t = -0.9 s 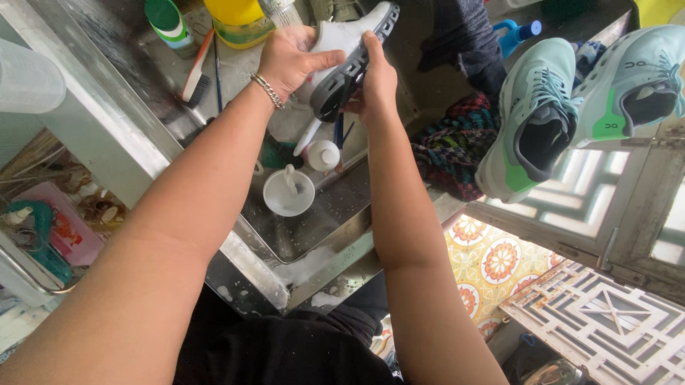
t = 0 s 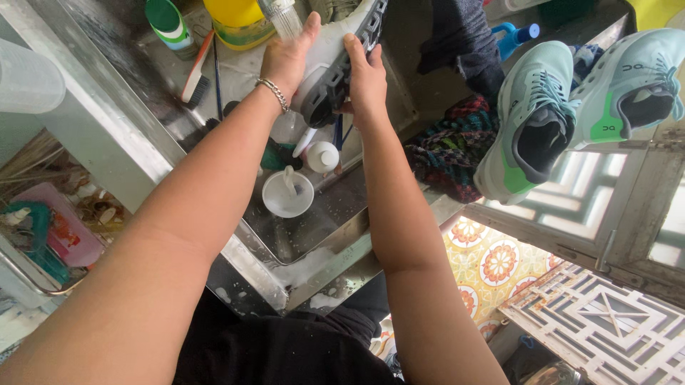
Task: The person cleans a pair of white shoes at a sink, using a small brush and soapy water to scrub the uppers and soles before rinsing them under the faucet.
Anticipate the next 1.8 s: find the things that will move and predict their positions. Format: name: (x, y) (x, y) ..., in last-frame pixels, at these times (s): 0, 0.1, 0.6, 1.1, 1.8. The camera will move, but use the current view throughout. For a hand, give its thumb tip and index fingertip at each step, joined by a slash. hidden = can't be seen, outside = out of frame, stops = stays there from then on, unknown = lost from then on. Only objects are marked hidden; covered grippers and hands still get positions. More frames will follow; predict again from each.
white sneaker with black sole: (337, 62) (338, 64) (325, 74) (304, 90) (288, 87)
left hand: (319, 24)/(321, 38) (327, 37)/(325, 44) (296, 42)/(297, 65) (273, 72)/(298, 91) (241, 83)/(258, 97)
right hand: (353, 38)/(360, 39) (353, 39)/(360, 42) (331, 54)/(360, 57) (328, 55)/(311, 67) (317, 49)/(317, 62)

